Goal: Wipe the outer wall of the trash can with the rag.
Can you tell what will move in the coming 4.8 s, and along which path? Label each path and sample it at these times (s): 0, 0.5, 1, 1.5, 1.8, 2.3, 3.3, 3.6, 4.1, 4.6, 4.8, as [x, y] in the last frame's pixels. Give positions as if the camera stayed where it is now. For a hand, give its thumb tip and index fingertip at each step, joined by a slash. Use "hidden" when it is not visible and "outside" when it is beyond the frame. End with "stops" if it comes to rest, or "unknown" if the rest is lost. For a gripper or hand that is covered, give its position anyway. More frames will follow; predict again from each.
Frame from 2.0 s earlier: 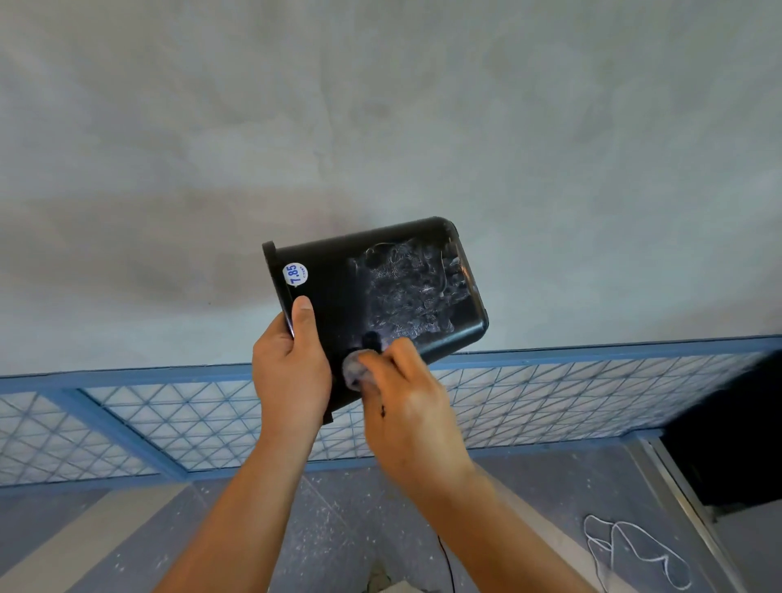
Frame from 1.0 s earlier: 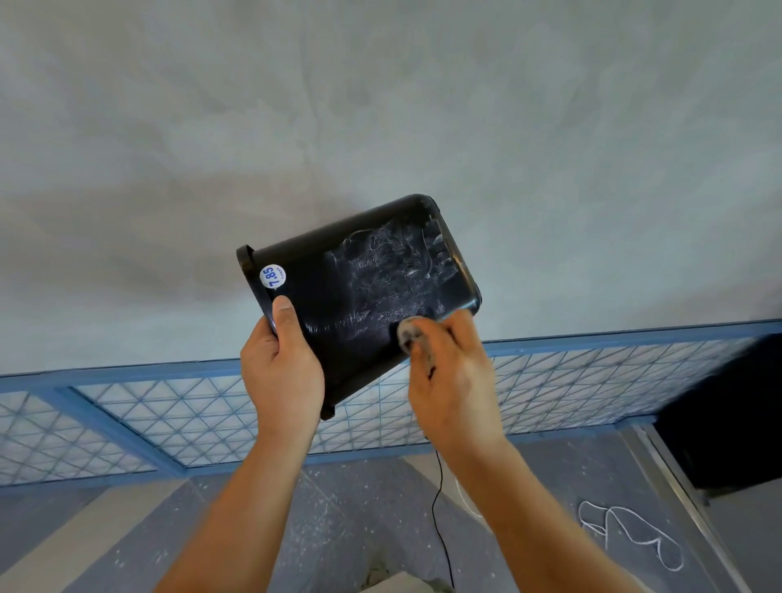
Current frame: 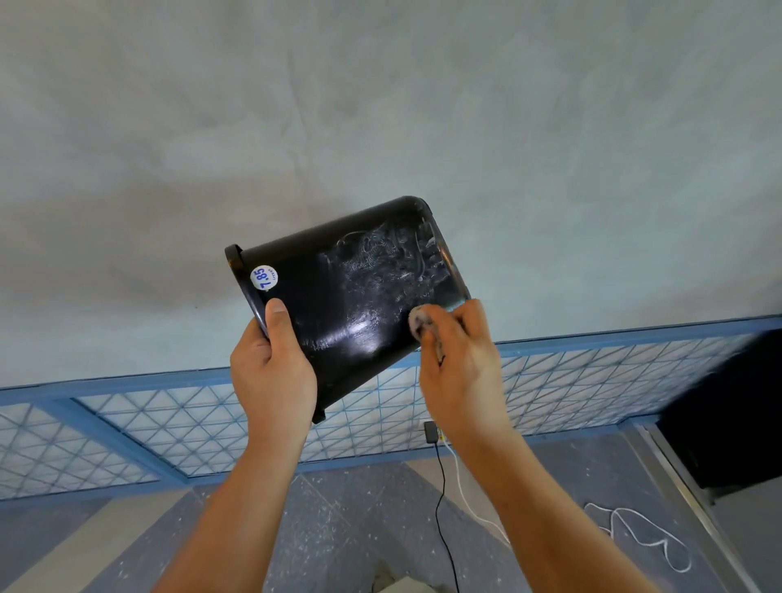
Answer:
black plastic trash can: [351, 297] [339, 297] [358, 303] [355, 302] [343, 296] [353, 306] [347, 304] [337, 304] [295, 304] [233, 311] [221, 316]
gray rag: [423, 324] [446, 301] [327, 376] [337, 364] [338, 362] [337, 339] [341, 291] [330, 289] [294, 282] [245, 275] [269, 250]
left hand: [267, 300]/[297, 338] [253, 308]/[290, 335] [272, 309]/[302, 347] [282, 309]/[311, 349] [276, 304]/[305, 339] [281, 306]/[307, 345] [277, 314]/[302, 353] [267, 310]/[294, 345] [231, 305]/[248, 351] [160, 311]/[184, 353] [144, 315]/[168, 362]
right hand: [430, 328]/[421, 315] [453, 307]/[446, 288] [347, 376]/[332, 369] [347, 364]/[335, 361] [348, 363]/[336, 349] [347, 340]/[334, 328] [347, 290]/[349, 278] [332, 285]/[332, 273] [294, 275]/[296, 279] [247, 268]/[243, 275] [274, 242]/[269, 251]

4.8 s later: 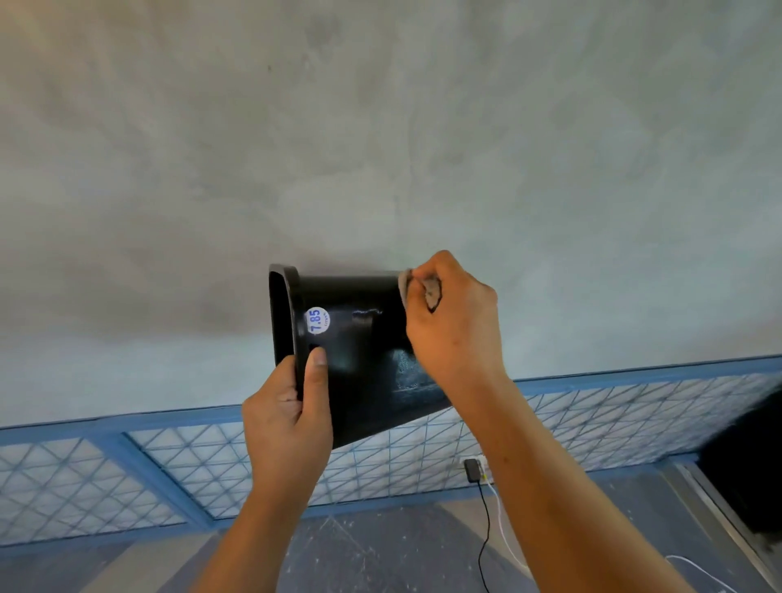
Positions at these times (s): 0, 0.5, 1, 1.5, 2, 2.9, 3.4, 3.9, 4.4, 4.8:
black plastic trash can: [373, 351] [350, 349] [330, 350] [317, 358] [335, 350] [446, 342] [496, 334] [518, 335] [509, 329] [509, 330]
gray rag: [418, 289] [385, 296] [357, 297] [377, 293] [354, 289] [474, 313] [511, 328] [561, 324] [523, 368] [530, 369]
left hand: [314, 350]/[317, 396] [291, 352]/[295, 395] [270, 345]/[274, 392] [253, 350]/[260, 400] [278, 347]/[277, 396] [370, 329]/[380, 379] [423, 324]/[433, 371] [448, 328]/[458, 378] [437, 329]/[457, 342] [429, 335]/[452, 342]
right hand: [422, 281]/[419, 290] [388, 285]/[386, 291] [357, 288]/[356, 291] [369, 289]/[372, 289] [351, 290]/[346, 285] [465, 316]/[463, 305] [502, 325]/[499, 325] [551, 320]/[556, 324] [516, 372]/[515, 353] [527, 374]/[527, 362]

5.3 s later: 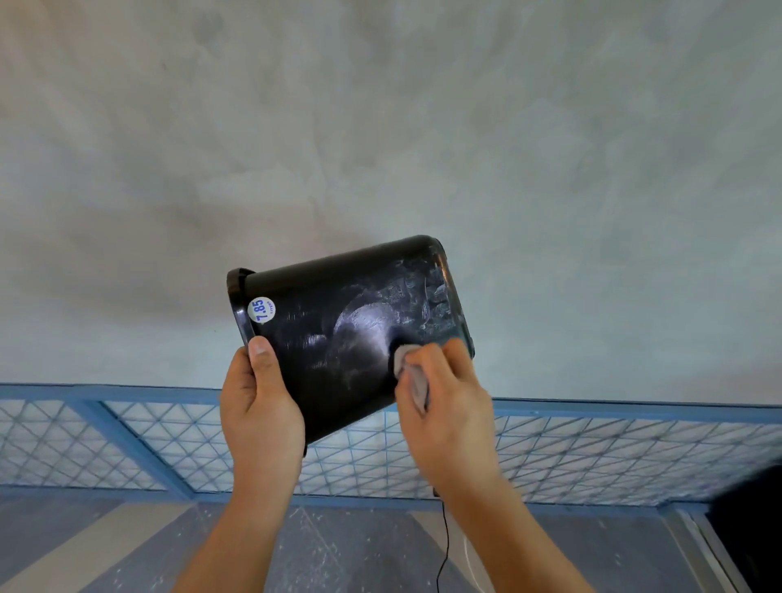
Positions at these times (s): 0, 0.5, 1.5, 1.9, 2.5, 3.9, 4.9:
black plastic trash can: [353, 334] [363, 332] [351, 324] [360, 323] [355, 319] [354, 311] [362, 311]
gray rag: [412, 370] [406, 356] [437, 346] [436, 350] [379, 373] [323, 365] [363, 275]
left hand: [252, 339]/[291, 340] [264, 335]/[301, 340] [257, 317]/[293, 337] [269, 315]/[303, 338] [258, 313]/[295, 340] [255, 305]/[288, 346] [264, 302]/[296, 341]
right hand: [406, 375]/[406, 369] [400, 360]/[400, 350] [428, 346]/[434, 323] [433, 352]/[428, 336] [376, 375]/[371, 357] [328, 365]/[313, 358] [373, 268]/[365, 257]

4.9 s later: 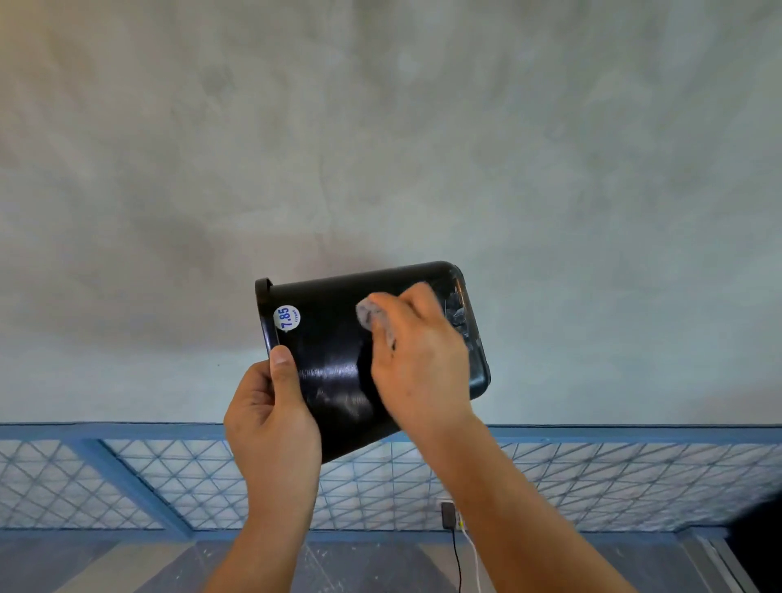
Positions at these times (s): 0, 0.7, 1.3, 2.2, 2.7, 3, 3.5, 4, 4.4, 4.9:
gray rag: [373, 317] [373, 366] [456, 356] [489, 325] [427, 336] [474, 304] [410, 328] [422, 310] [360, 348] [367, 351]
left hand: [275, 349]/[307, 387] [274, 349]/[312, 377] [271, 344]/[308, 375] [281, 349]/[317, 377] [285, 351]/[321, 378] [286, 350]/[323, 370] [284, 350]/[319, 372] [283, 344]/[315, 369] [282, 349]/[314, 372] [291, 348]/[322, 372]
right hand: [383, 310]/[374, 298] [380, 354]/[373, 350] [461, 351]/[448, 346] [492, 315]/[482, 316] [430, 328]/[415, 321] [475, 294]/[460, 291] [413, 318]/[398, 312] [422, 296]/[410, 294] [365, 338]/[349, 330] [372, 339]/[352, 331]

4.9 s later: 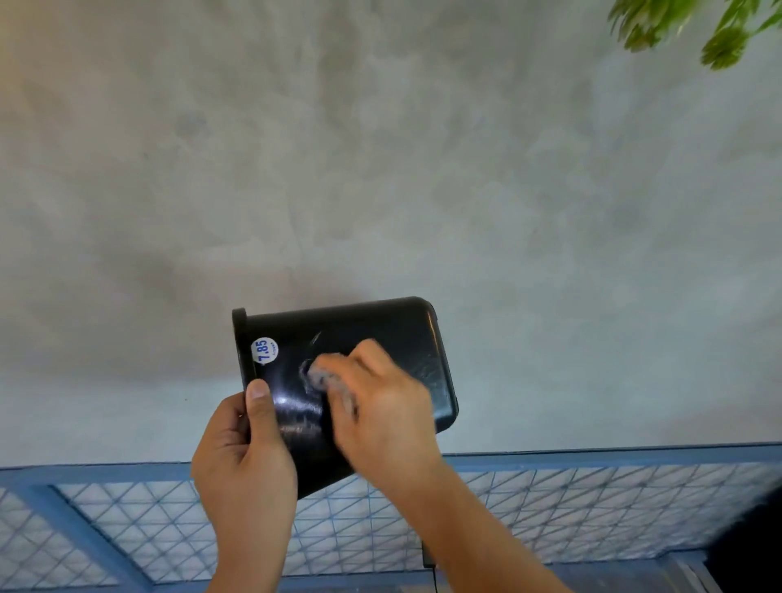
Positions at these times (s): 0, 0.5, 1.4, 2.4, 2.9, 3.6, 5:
black plastic trash can: [345, 388] [345, 385] [337, 387] [341, 394] [339, 390] [339, 404] [226, 462]
gray rag: [329, 384] [333, 370] [347, 397] [405, 338] [303, 405] [380, 357] [369, 464]
left hand: [253, 383]/[283, 406] [254, 379]/[287, 401] [236, 378]/[274, 410] [248, 381]/[284, 406] [239, 381]/[273, 409] [246, 402]/[278, 439] [104, 477]/[170, 406]
right hand: [333, 372]/[314, 364] [335, 358]/[320, 350] [347, 385]/[336, 380] [410, 324]/[398, 324] [316, 406]/[310, 405] [390, 350]/[377, 345] [354, 413]/[354, 410]

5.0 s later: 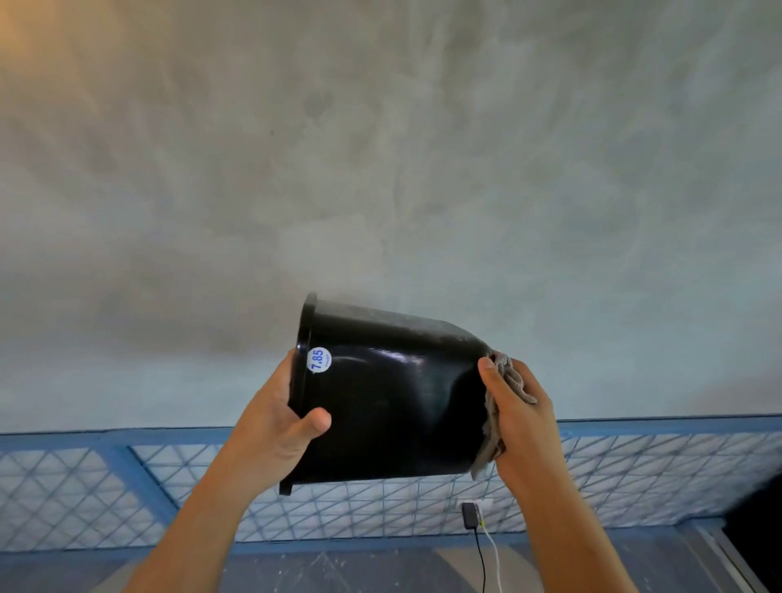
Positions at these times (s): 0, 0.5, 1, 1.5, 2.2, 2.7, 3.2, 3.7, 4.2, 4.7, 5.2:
black plastic trash can: [391, 399] [369, 448] [427, 443] [477, 415] [501, 381] [493, 386] [425, 380] [373, 389] [389, 385] [414, 372] [420, 350]
gray rag: [500, 406] [489, 461] [546, 454] [587, 451] [613, 420] [513, 397] [399, 409] [342, 386] [372, 337] [411, 327] [400, 402]
left hand: [340, 395]/[342, 350] [280, 328]/[318, 358] [352, 344]/[375, 372] [403, 351]/[425, 378] [433, 340]/[448, 366] [427, 354]/[449, 365] [353, 359]/[377, 409] [316, 370]/[350, 406] [338, 379]/[346, 423] [366, 371]/[373, 417] [362, 355]/[386, 385]
right hand: [483, 363]/[479, 361] [476, 419]/[469, 406] [530, 418]/[519, 399] [569, 411]/[556, 400] [612, 397]/[602, 382] [511, 408]/[503, 374] [401, 414]/[390, 391] [349, 383]/[333, 376] [386, 339]/[368, 333] [422, 331]/[408, 320] [405, 411]/[390, 395]

